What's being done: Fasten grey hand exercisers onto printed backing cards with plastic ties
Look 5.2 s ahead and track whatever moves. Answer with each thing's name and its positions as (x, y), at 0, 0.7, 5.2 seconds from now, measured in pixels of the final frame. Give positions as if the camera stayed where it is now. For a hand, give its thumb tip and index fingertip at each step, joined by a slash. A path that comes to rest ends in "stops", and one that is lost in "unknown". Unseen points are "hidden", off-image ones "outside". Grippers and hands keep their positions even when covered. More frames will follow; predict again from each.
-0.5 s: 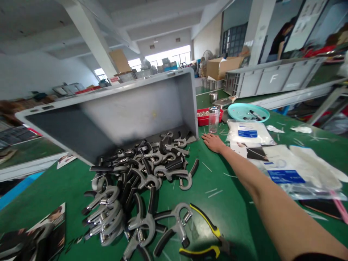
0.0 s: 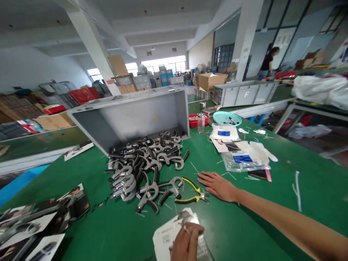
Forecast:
stack of printed backing cards: (177, 239) outside (187, 223)
printed backing card: (226, 146) (226, 146) (256, 128)
left hand: (196, 229)/(204, 233) (195, 230)/(204, 231) (233, 211)/(226, 203)
right hand: (206, 190)/(197, 181) (232, 206)/(231, 206) (263, 121)/(262, 124)

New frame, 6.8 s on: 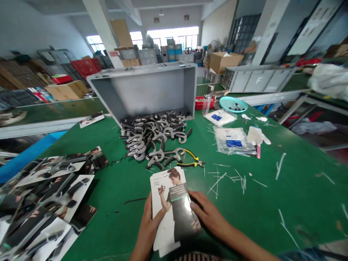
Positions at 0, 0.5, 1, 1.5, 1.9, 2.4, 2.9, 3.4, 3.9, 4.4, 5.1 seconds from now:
yellow-handled cutting pliers: (193, 160) (189, 158) (194, 145) stops
printed backing card: (174, 206) (174, 204) (174, 204) (174, 204) (174, 204) (174, 204) (174, 204) (174, 204) (169, 199) (170, 200) (143, 203)
grey hand exerciser: (176, 156) (175, 155) (170, 141) (178, 139) stops
white plastic tie: hidden hidden hidden hidden hidden hidden (208, 169) (199, 163) (178, 173) (177, 170) (149, 169)
left hand: (163, 204)/(155, 189) (165, 159)/(168, 156) (167, 148)/(169, 144) (165, 161)/(169, 154) (179, 159)/(182, 154) (206, 177)/(208, 176) (153, 172)/(156, 169) (158, 193)/(153, 181) (170, 193)/(171, 196) (156, 201)/(150, 190) (130, 195)/(134, 194)
right hand: (191, 208)/(188, 191) (191, 164)/(190, 159) (180, 159)/(173, 155) (179, 167)/(172, 163) (228, 180)/(222, 177) (220, 183)/(220, 186) (217, 166)/(216, 167) (205, 162)/(205, 164) (184, 174)/(180, 169) (173, 173)/(175, 177) (148, 171)/(149, 175)

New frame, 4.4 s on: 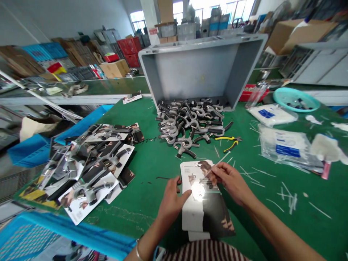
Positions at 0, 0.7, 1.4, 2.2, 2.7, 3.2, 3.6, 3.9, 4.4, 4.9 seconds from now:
printed backing card: (202, 190) (178, 185) (173, 185) (175, 181) (177, 185) (177, 184) (178, 187) (178, 186) (169, 176) (166, 175)
white plastic tie: (217, 164) (189, 155) (182, 167) (184, 170) (181, 172) (182, 169) (182, 171) (181, 174) (175, 174) (173, 171)
left hand: (188, 187)/(182, 175) (168, 174)/(169, 174) (155, 175)/(164, 178) (170, 177)/(170, 177) (169, 189)/(172, 182) (169, 189)/(174, 185) (175, 189)/(178, 192) (174, 189)/(176, 191) unknown
right hand: (214, 166)/(213, 171) (189, 157)/(188, 161) (179, 168)/(177, 170) (176, 172)/(175, 174) (177, 174)/(176, 175) (181, 170)/(180, 171) (182, 172)/(180, 172) (181, 175)/(179, 175) (178, 182)/(174, 177) (177, 179)/(174, 174)

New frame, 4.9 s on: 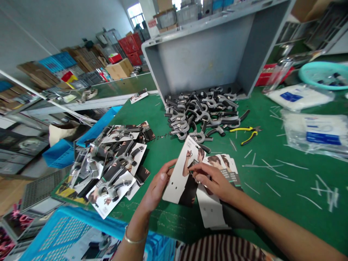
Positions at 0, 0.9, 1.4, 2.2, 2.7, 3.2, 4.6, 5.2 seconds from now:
printed backing card: (184, 174) (204, 174) (206, 178) (212, 186) (219, 188) (218, 187) (210, 169) (214, 188)
white plastic tie: hidden (254, 166) (259, 149) (235, 150) (212, 158) (200, 163) (206, 165) (199, 171)
left hand: (167, 172)/(178, 161) (196, 175)/(193, 165) (187, 169)/(187, 164) (191, 171)/(193, 168) (200, 169)/(203, 162) (200, 168)/(203, 163) unknown
right hand: (195, 177)/(191, 172) (265, 170)/(265, 171) (259, 149)/(253, 151) (236, 146)/(236, 150) (219, 156)/(220, 157) (208, 164)/(207, 163) (204, 168)/(200, 168) (203, 188)/(204, 185)

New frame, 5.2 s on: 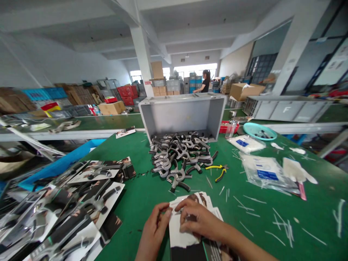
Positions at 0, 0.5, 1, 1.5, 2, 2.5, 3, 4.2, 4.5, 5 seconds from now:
printed backing card: (190, 231) (193, 221) (195, 230) stops
grey hand exerciser: (203, 159) (203, 159) (198, 165) (195, 204) (196, 225) (194, 229) (194, 227) (193, 221) (193, 225) (193, 226)
white plastic tie: (177, 212) hidden hidden hidden hidden hidden hidden hidden hidden (190, 258)
left hand: (172, 211)/(172, 207) (174, 233)/(171, 223) (163, 236)/(155, 217) (192, 223)/(187, 203) (184, 229)/(186, 221) (185, 219)/(191, 210) (194, 222)/(196, 219) (200, 236)/(204, 242) outside/(204, 250) (183, 258)/(183, 249)
right hand: (180, 231)/(181, 228) (204, 178)/(201, 179) (196, 169)/(196, 167) (201, 224)/(198, 213) (211, 234)/(213, 227) (202, 247)/(199, 247) (198, 230)/(198, 236) (198, 221)/(194, 211) (199, 221)/(197, 216) (198, 254)/outside

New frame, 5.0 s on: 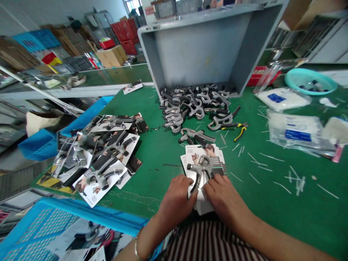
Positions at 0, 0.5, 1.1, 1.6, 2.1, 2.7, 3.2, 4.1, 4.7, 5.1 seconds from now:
yellow-handled cutting pliers: (239, 130) (239, 130) (239, 130) (239, 130) (239, 130) (244, 128) (262, 165) (253, 155) (247, 149) (247, 147)
printed backing card: (207, 174) (207, 175) (208, 174) (208, 175) (208, 176) (204, 177) (228, 184) (199, 159) (209, 163) (208, 163)
grey hand exerciser: (203, 170) (206, 172) (207, 172) (207, 172) (207, 172) (202, 171) (221, 173) (198, 157) (209, 161) (208, 161)
white plastic tie: (200, 190) (204, 187) (207, 188) (204, 189) (201, 191) (190, 184) (216, 192) (197, 178) (210, 180) (210, 180)
left hand: (194, 189)/(194, 184) (204, 188)/(205, 186) (205, 189)/(206, 188) (203, 186)/(203, 189) (201, 193)/(200, 181) (188, 178)/(183, 173) (213, 183)/(216, 173) (199, 162)/(192, 154) (210, 166)/(204, 158) (209, 166)/(203, 159)
right hand: (206, 189)/(207, 196) (208, 186)/(208, 187) (210, 187)/(213, 190) (206, 189)/(208, 189) (203, 191)/(204, 193) (240, 133)/(245, 130) (245, 156)/(254, 137) unknown

